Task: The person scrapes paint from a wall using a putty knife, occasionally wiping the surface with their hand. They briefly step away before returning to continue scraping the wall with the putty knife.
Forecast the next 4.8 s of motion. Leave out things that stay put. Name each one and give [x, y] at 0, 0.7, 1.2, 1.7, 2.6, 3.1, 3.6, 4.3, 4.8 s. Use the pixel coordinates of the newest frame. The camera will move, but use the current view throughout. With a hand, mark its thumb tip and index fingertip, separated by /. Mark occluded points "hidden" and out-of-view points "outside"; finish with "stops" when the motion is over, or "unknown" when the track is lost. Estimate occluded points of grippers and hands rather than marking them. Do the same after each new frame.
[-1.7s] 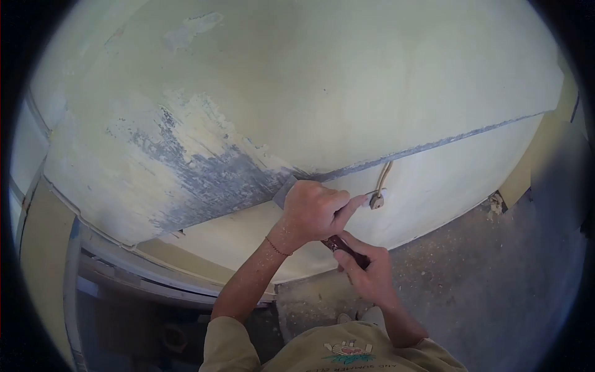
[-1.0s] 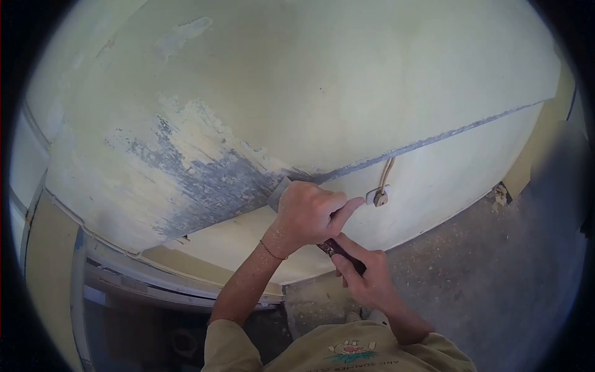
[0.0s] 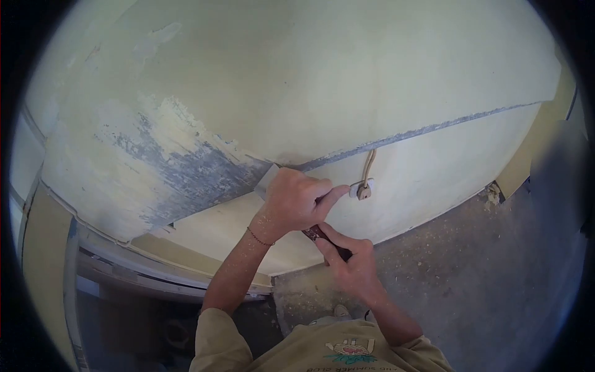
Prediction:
putty knife with dark red handle: [303, 219] [295, 218] [285, 226] [245, 205] [276, 226] [279, 223] [267, 222] [249, 205] [278, 222]
left hand: [343, 191]/[315, 202] [337, 192]/[307, 202] [323, 197]/[293, 208] [299, 179]/[273, 190] [319, 198]/[286, 208] [321, 200]/[294, 207] [306, 188]/[276, 197] [299, 177]/[267, 189] [320, 195]/[289, 204]
right hand: [320, 244]/[319, 223] [314, 243]/[313, 222] [298, 257]/[299, 228] [271, 237]/[271, 213] [292, 257]/[293, 232] [295, 251]/[296, 227] [279, 252]/[281, 224] [266, 235]/[269, 214] [289, 261]/[297, 228]

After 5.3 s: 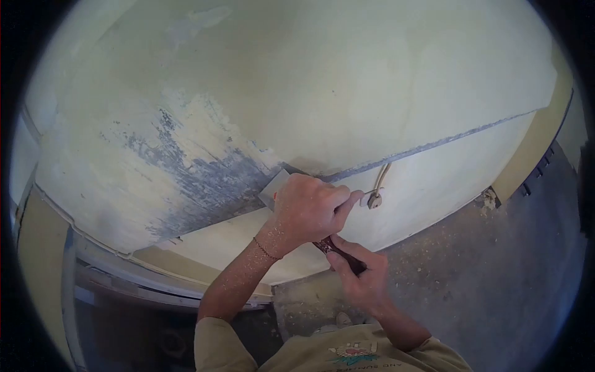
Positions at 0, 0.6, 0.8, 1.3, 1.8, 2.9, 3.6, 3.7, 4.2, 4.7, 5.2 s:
putty knife with dark red handle: [314, 231] [313, 229] [297, 225] [299, 227] [297, 225] [319, 228] [319, 234] [320, 233] [328, 231] [297, 221] [279, 212]
left hand: [359, 198]/[330, 211] [354, 194]/[325, 206] [339, 184]/[307, 197] [341, 187]/[307, 202] [346, 192]/[310, 206] [364, 199]/[331, 206] [361, 193]/[332, 205] [365, 197]/[337, 208] [368, 196]/[337, 205] [345, 177]/[310, 192] [346, 177]/[309, 190]
right hand: [332, 257]/[333, 239] [328, 253]/[330, 235] [313, 252]/[315, 232] [313, 254]/[315, 235] [318, 255]/[319, 237] [334, 258]/[335, 242] [334, 257]/[333, 242] [337, 259]/[336, 243] [342, 257]/[341, 243] [316, 252]/[317, 232] [307, 249]/[309, 230]

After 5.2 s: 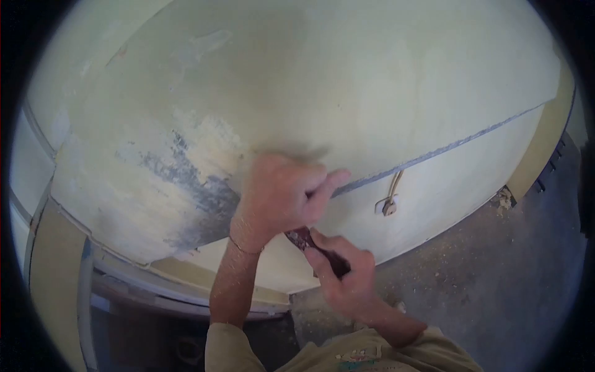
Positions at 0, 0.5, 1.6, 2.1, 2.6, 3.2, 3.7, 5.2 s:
putty knife with dark red handle: [291, 225] [324, 238] [318, 238] [361, 302] [433, 312] [422, 312] [364, 325] [319, 225]
left hand: [355, 189]/[319, 203] [368, 199]/[334, 212] [363, 198]/[327, 208] [312, 280]/[315, 284] [309, 370]/[307, 371] [362, 339]/[369, 337] [366, 323]/[372, 321] [269, 175]/[294, 194]
right hand: [319, 259]/[321, 241] [339, 265]/[339, 251] [332, 262]/[332, 248] [379, 309]/[382, 303] [435, 311]/[442, 312] [434, 318]/[434, 320] [409, 324]/[413, 323] [294, 153]/[300, 166]

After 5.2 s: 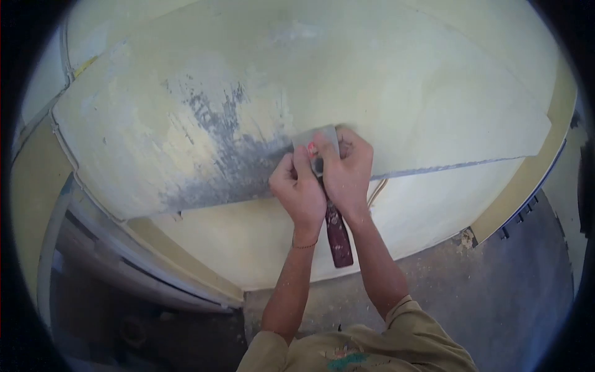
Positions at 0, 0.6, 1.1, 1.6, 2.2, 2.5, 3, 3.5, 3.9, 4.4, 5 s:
putty knife with dark red handle: [329, 199] [334, 204] [335, 197] [338, 198] [331, 186] [328, 205] [328, 208] [341, 211] [352, 207] [353, 212] [359, 207]
left hand: [299, 148]/[312, 170] [301, 153]/[313, 173] [303, 151]/[318, 173] [304, 149]/[322, 169] [294, 136]/[317, 155] [295, 154]/[311, 179] [306, 173]/[321, 195] [320, 178]/[331, 199] [389, 187]/[369, 188] [387, 193]/[361, 196] [388, 184]/[367, 192]
right hand: [324, 137]/[324, 148] [323, 143]/[325, 157] [324, 136]/[328, 156] [326, 138]/[327, 154] [319, 124]/[319, 138] [317, 141]/[317, 157] [324, 144]/[326, 166] [338, 242]/[339, 222] [354, 236]/[359, 208] [359, 236]/[361, 219] [368, 229]/[365, 218]

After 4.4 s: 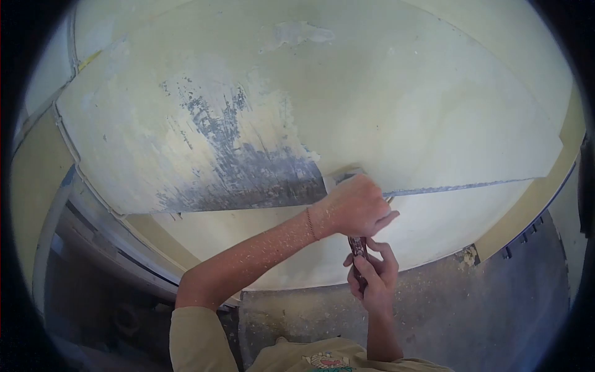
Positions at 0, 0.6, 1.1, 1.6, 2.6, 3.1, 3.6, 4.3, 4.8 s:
putty knife with dark red handle: [355, 232] [362, 226] [362, 229] [374, 232] [368, 229] [372, 234] [374, 231] [362, 214] [349, 211]
left hand: [392, 214]/[364, 215] [394, 205]/[372, 212] [394, 207]/[372, 215] [399, 210]/[381, 218] [394, 207]/[377, 216] [395, 211]/[381, 217] [394, 206]/[379, 214] [383, 189]/[369, 197] [372, 178]/[357, 183]
right hand: [358, 257]/[362, 239] [368, 250]/[367, 238] [371, 251]/[369, 241] [380, 250]/[378, 243] [374, 249]/[372, 240] [375, 253]/[374, 244] [379, 251]/[376, 243] [368, 235]/[365, 225] [356, 226]/[353, 216]

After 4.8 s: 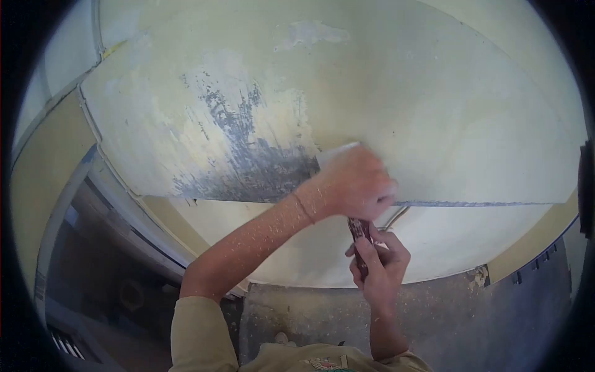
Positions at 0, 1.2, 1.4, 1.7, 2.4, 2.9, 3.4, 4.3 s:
putty knife with dark red handle: [356, 217] [382, 307] [343, 295] [320, 273] [338, 258] [352, 246] [356, 246] [369, 238]
left hand: [383, 186]/[367, 188] [253, 352]/[249, 353] [274, 305]/[276, 303] [320, 277]/[323, 272] [329, 235]/[327, 243] [347, 207]/[350, 225] [352, 206]/[352, 229] [350, 195]/[357, 221]
right hand: [362, 233]/[360, 221] [379, 322]/[379, 317] [338, 312]/[340, 299] [321, 292]/[322, 282] [358, 218]/[352, 221] [364, 204]/[359, 211] [371, 201]/[366, 208] [369, 191]/[367, 202]

